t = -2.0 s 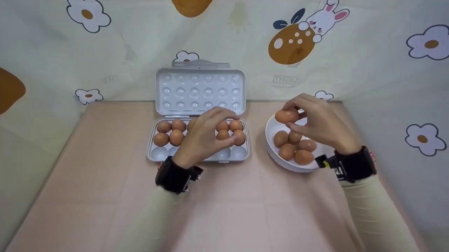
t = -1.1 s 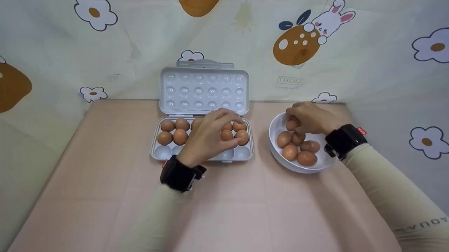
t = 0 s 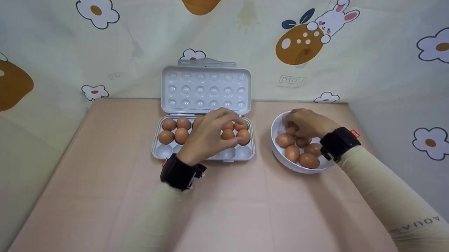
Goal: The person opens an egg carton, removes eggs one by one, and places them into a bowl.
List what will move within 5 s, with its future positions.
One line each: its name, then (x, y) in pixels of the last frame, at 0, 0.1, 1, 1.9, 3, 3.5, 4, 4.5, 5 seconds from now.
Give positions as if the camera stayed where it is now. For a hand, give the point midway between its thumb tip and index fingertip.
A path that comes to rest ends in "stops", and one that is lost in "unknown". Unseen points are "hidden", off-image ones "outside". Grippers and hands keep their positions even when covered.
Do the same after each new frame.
brown egg: (243, 137) (243, 137) (244, 137) (245, 138) (260, 123) (262, 126) (266, 125) (286, 115) (289, 119)
left hand: (239, 133) (239, 133) (246, 141) (247, 137) (259, 123) (259, 126) (260, 128) (243, 134) (233, 133)
right hand: (289, 133) (288, 133) (280, 128) (275, 132) (262, 126) (258, 129) (262, 130) (282, 121) (287, 125)

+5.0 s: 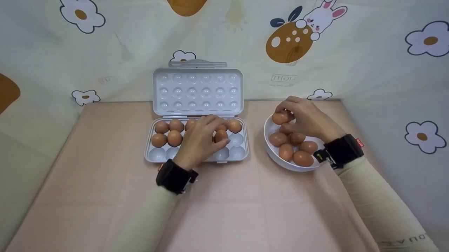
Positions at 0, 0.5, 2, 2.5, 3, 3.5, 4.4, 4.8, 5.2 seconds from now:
brown egg: (281, 118) (280, 125) (281, 129) stops
brown egg: (220, 137) (220, 137) (220, 137) (221, 137) (222, 138) (224, 138) (236, 126) (245, 128) (248, 130)
left hand: (225, 134) (224, 135) (222, 137) (223, 139) (224, 143) (227, 139) (237, 128) (245, 128) (248, 130)
right hand: (279, 124) (273, 129) (267, 127) (256, 137) (251, 141) (251, 142) (254, 134) (252, 133) (247, 136)

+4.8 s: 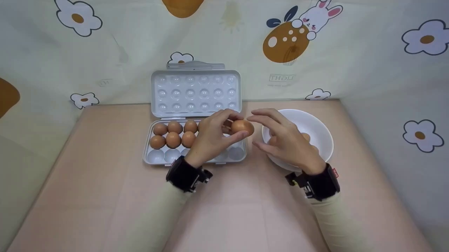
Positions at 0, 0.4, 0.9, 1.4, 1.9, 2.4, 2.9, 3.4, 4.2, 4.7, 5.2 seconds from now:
brown egg: (242, 128) (245, 131) (247, 131) (264, 122) (293, 114) (295, 131) (293, 139) (292, 141) hidden hidden hidden
left hand: (242, 128) (246, 130) (246, 132) (234, 128) (230, 132) (231, 134) (231, 134) (230, 133) (213, 131) (206, 133) (205, 141)
right hand: (249, 133) (245, 136) (245, 137) (263, 128) (291, 120) (293, 136) (289, 143) (279, 141) (264, 129) (251, 130) (249, 134)

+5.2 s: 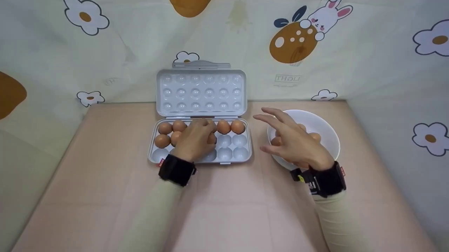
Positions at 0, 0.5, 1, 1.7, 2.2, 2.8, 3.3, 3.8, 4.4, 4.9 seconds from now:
brown egg: (210, 139) (210, 139) (214, 134) (236, 126) (245, 128) (248, 130) (268, 120) (290, 117) (282, 127) (278, 131)
left hand: (210, 141) (208, 138) (213, 136) (236, 128) (244, 129) (245, 130) (237, 129) (231, 131) (228, 133) (227, 134)
right hand: (254, 135) (253, 137) (254, 137) (249, 130) (244, 133) (244, 135) (266, 126) (286, 124) (278, 133) (274, 136)

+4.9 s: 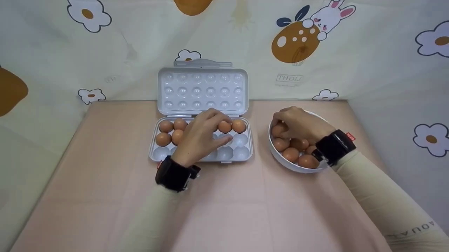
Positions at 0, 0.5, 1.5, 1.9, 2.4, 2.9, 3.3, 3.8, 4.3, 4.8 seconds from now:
brown egg: (195, 137) (195, 137) (195, 137) (197, 138) (196, 137) (197, 138) (198, 136) (220, 126) (235, 127) (239, 130)
left hand: (229, 133) (227, 132) (202, 133) (199, 136) (194, 137) (194, 136) (197, 134) (218, 127) (233, 127) (238, 130)
right hand: (275, 136) (274, 136) (248, 123) (242, 129) (239, 134) (238, 135) (239, 135) (241, 128) (236, 132) (236, 133)

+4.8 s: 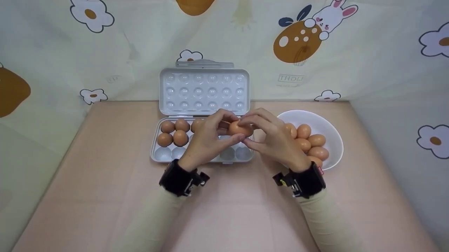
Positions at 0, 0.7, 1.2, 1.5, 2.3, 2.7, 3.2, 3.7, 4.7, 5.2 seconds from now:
brown egg: (241, 130) (266, 120) (299, 118) (302, 127) (304, 131) stops
left hand: (239, 130) (238, 134) (237, 136) (235, 136) (233, 134) (229, 131) (208, 121) (194, 133) (181, 137) (185, 135)
right hand: (237, 133) (262, 125) (297, 124) (302, 131) (299, 135) (291, 125) (264, 124) (247, 130) (235, 141) (237, 138)

